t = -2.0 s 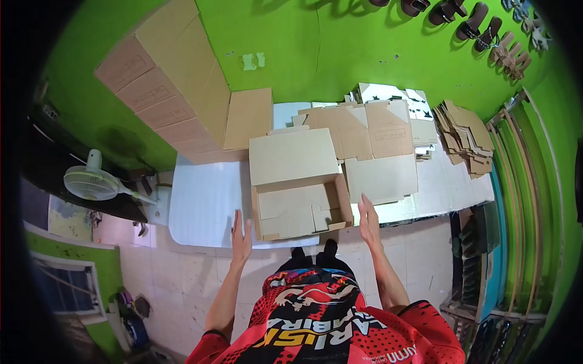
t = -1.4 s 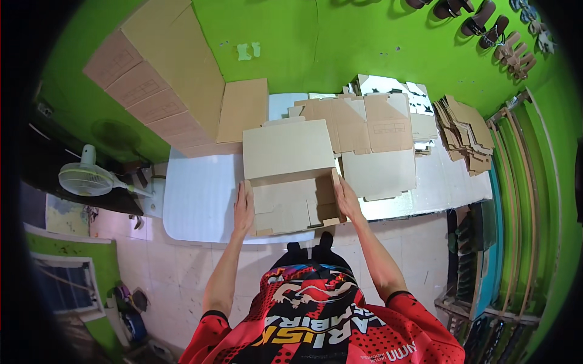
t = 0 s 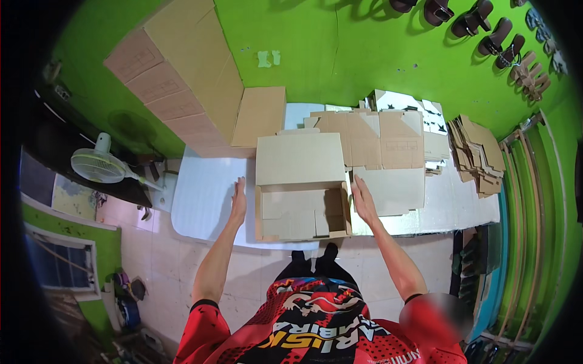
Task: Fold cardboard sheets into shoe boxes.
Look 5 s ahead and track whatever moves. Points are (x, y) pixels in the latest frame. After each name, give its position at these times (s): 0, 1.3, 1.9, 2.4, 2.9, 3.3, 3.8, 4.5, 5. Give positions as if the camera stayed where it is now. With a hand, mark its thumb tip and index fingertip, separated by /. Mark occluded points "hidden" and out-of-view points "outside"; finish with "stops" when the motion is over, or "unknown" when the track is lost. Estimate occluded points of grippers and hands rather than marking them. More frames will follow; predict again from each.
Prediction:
brown cardboard shoe box: (302, 200) (300, 208) (301, 206) (302, 205) (299, 205) (298, 201) (295, 215) (283, 158) (253, 108)
left hand: (252, 182)/(242, 173) (276, 226)/(254, 201) (285, 241)/(282, 220) (288, 239)/(282, 218) (285, 241)/(288, 224) (271, 224)/(276, 210) (290, 255)/(281, 234) (269, 217)/(266, 194) (247, 171)/(247, 145)
right hand: (353, 185)/(356, 175) (334, 228)/(343, 200) (325, 237)/(321, 219) (325, 234)/(322, 217) (309, 227)/(306, 202) (311, 201)/(316, 179) (322, 260)/(315, 242) (304, 211)/(294, 197) (271, 155)/(264, 137)

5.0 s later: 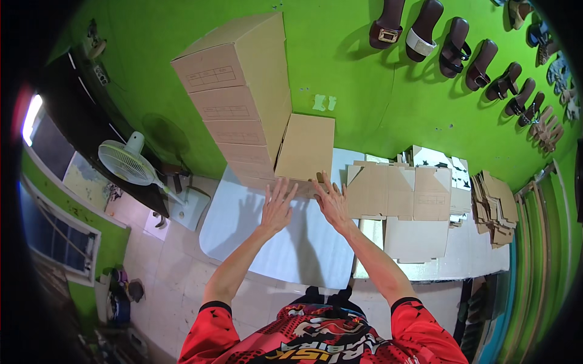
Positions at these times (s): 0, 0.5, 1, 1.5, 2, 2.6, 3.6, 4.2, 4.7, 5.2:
brown cardboard shoe box blank: (403, 200) (403, 200) (403, 200) (403, 200) (403, 201) (398, 207) (357, 243) (337, 241) (329, 251) (320, 250)
right hand: (317, 196)/(313, 178) (325, 187)/(312, 171) (323, 187)/(313, 169) (374, 205)/(379, 185) (394, 193)/(400, 181) (396, 195)/(398, 189) (375, 216)/(368, 216) (383, 237)/(378, 237) (380, 272)/(374, 260) (352, 250)/(373, 231)

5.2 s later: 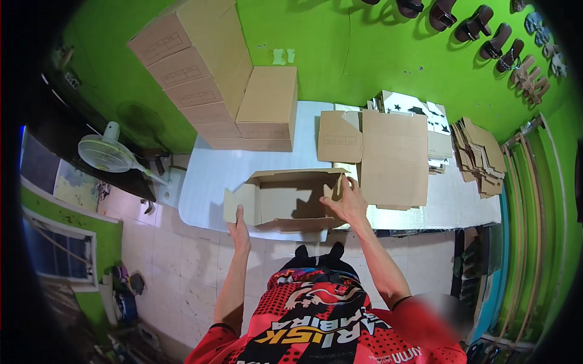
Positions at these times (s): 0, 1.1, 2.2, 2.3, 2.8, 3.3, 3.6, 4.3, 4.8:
left hand: (242, 208)/(225, 203) (259, 193)/(254, 172) (277, 180)/(278, 170) (275, 181)/(275, 170) (276, 242)/(275, 229) (275, 242)/(273, 232) (279, 238)/(279, 225) (239, 159)/(249, 159) (258, 196)/(256, 183)
right hand: (325, 197)/(346, 176) (336, 189)/(339, 171) (331, 176)/(328, 172) (331, 180)/(330, 174) (324, 242)/(326, 231) (321, 238)/(325, 233) (334, 237)/(335, 224) (344, 158)/(340, 157) (334, 186)/(335, 184)

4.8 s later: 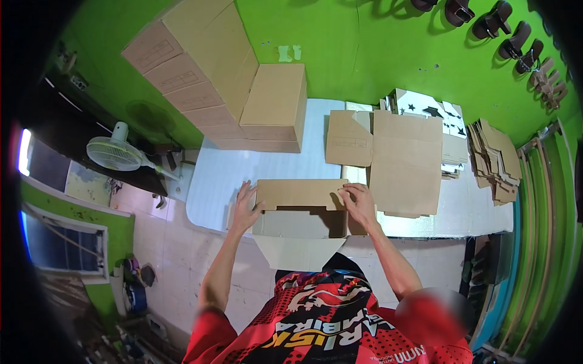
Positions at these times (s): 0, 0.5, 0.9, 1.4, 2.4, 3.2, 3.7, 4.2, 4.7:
left hand: (262, 201)/(260, 187) (280, 197)/(277, 177) unknown
right hand: (340, 192)/(341, 189) (322, 195)/(330, 178) (386, 213)/(379, 218) (355, 219)/(351, 214) (315, 228)/(323, 210) (319, 229)/(323, 211) (320, 226)/(324, 208) (294, 212)/(294, 185) (296, 211)/(293, 186)

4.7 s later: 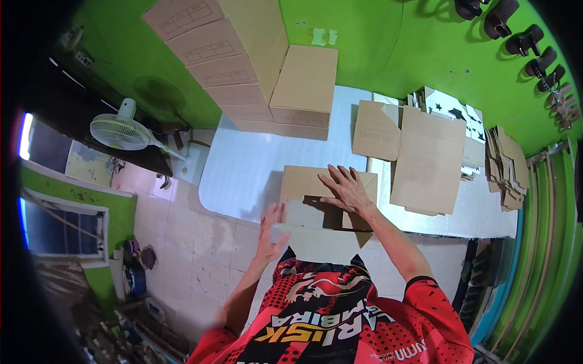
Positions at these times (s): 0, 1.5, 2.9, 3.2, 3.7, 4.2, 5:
left hand: (284, 229)/(274, 207) (310, 232)/(310, 208) (292, 218)/(277, 194) (306, 219)/(306, 198) (332, 234)/(328, 207) (331, 235)/(330, 207) (297, 190)/(281, 171)

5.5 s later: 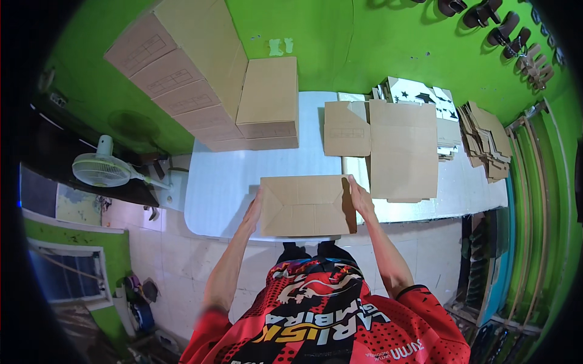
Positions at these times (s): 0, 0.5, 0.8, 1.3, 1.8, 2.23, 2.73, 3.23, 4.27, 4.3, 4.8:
brown cardboard shoe box blank: (307, 205) (324, 190) (323, 194) (317, 198) (317, 198) (337, 215) (308, 205) (298, 195) stops
left hand: (261, 187)/(264, 189) (270, 207)/(263, 196) (272, 233)/(263, 214) (261, 202)/(263, 198) (292, 179)/(285, 171) (320, 248)/(319, 245) (332, 260)/(328, 236) (296, 175)/(293, 153) (269, 217)/(253, 199) (273, 224)/(260, 203) (277, 247)/(279, 238)
right hand: (352, 175)/(355, 184) (398, 197)/(385, 198) (373, 217)/(376, 207) (361, 194)/(368, 189) (358, 224)/(352, 228) (352, 189)/(363, 186) (288, 198)/(291, 183) (350, 191)/(351, 178) (348, 202)/(357, 187) (348, 210)/(354, 191) (348, 225)/(346, 216)

